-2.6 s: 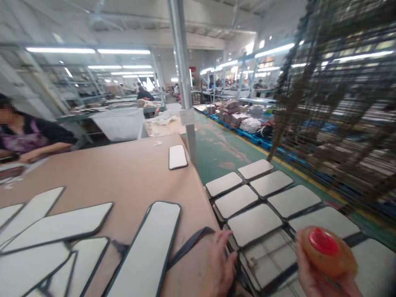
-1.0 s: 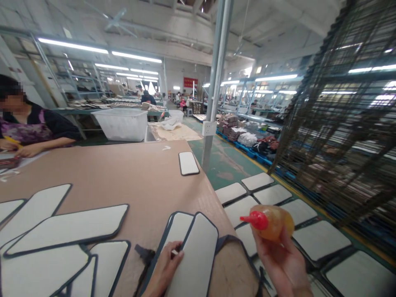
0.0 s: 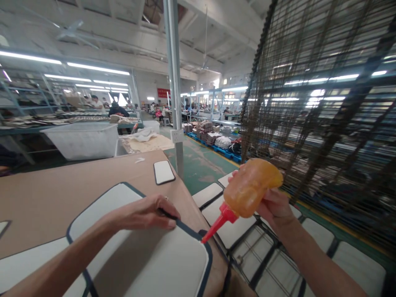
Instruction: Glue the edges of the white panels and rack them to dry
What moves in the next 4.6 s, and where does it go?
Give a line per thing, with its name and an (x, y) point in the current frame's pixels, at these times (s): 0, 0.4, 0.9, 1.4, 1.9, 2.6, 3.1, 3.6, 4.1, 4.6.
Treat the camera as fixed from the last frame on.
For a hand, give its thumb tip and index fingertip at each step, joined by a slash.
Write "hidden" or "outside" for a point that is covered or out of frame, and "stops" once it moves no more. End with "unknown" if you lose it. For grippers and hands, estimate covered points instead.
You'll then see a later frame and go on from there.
amber glue bottle with red nozzle: (249, 190) (243, 196) (247, 202) (249, 204) (241, 202) (237, 214) (239, 216) (235, 208) (224, 195) (213, 192)
white panel with dark trim: (141, 254) (127, 268) (111, 281) (102, 277) (93, 282) (97, 286) (97, 274) (114, 253) (140, 237) (134, 240)
left hand: (178, 227)/(175, 233) (173, 238)/(175, 242) (164, 237)/(162, 245) (153, 225)/(148, 233) (147, 221)/(144, 233) (143, 213)/(140, 223) (138, 208)/(137, 217) (132, 206)/(132, 210) (135, 207)/(141, 209) (130, 212)/(134, 217)
right hand: (261, 189)/(248, 168) (252, 195)/(239, 170) (265, 204)/(242, 172) (258, 207)/(251, 174) (250, 205)/(242, 178) (250, 218)/(241, 184) (250, 219)/(242, 187) (245, 215)/(248, 184) (234, 200)/(238, 176) (221, 194)/(223, 174)

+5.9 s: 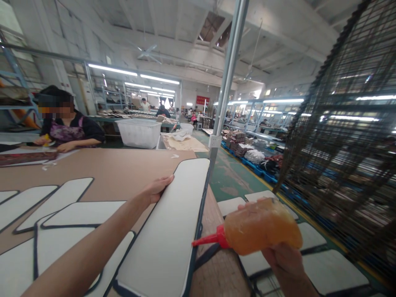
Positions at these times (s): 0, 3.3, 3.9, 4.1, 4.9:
amber glue bottle with red nozzle: (258, 229) (256, 232) (278, 193) (276, 193) (277, 207)
white panel with dark trim: (170, 229) (183, 203) (169, 219) (164, 221) (159, 224)
left hand: (177, 178)/(178, 181) (188, 185)/(194, 178) (176, 201)/(184, 191) (171, 200)/(181, 191) unknown
right hand: (272, 236)/(264, 200) (274, 231)/(259, 219) (296, 197)/(288, 175) (296, 200)/(286, 174) (294, 215)/(284, 184)

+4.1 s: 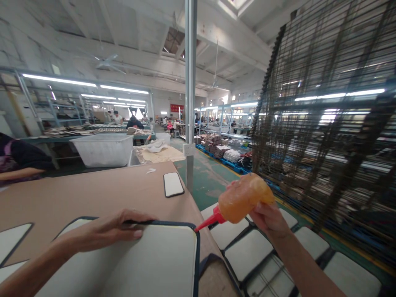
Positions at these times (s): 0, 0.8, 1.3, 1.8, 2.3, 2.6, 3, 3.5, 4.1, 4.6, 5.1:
amber glue bottle with red nozzle: (241, 199) (244, 214) (247, 223) (249, 225) (244, 217) (240, 211) (232, 212) (223, 217) (219, 228) (220, 235) (216, 251)
white panel with dark trim: (127, 264) (118, 272) (112, 278) (118, 267) (133, 254) (144, 248) (147, 251) (143, 256) (139, 261) (142, 258) (144, 248)
right hand: (258, 204)/(248, 177) (258, 219)/(248, 187) (260, 228)/(250, 191) (262, 233)/(253, 194) (255, 225)/(258, 196) (250, 217)/(255, 191) (241, 217)/(246, 193) (233, 223)/(236, 196) (229, 235)/(231, 201) (230, 242)/(230, 206) (226, 262)/(224, 218)

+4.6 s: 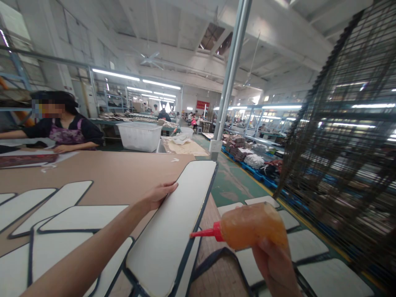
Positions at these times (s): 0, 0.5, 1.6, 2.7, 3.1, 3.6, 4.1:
amber glue bottle with red nozzle: (249, 227) (245, 239) (257, 253) (258, 221) (258, 212) (238, 220) (239, 226)
white panel with dark trim: (173, 227) (174, 220) (196, 224) (202, 223) (201, 223) (206, 217) (205, 215)
left hand: (182, 186)/(183, 184) (180, 181)/(181, 181) (196, 200)/(191, 187) (205, 200)/(200, 185) (204, 200)/(201, 185) (206, 200)/(207, 187) (206, 197)/(206, 187)
right hand: (261, 235)/(262, 204) (257, 250)/(254, 213) (282, 270)/(272, 232) unknown

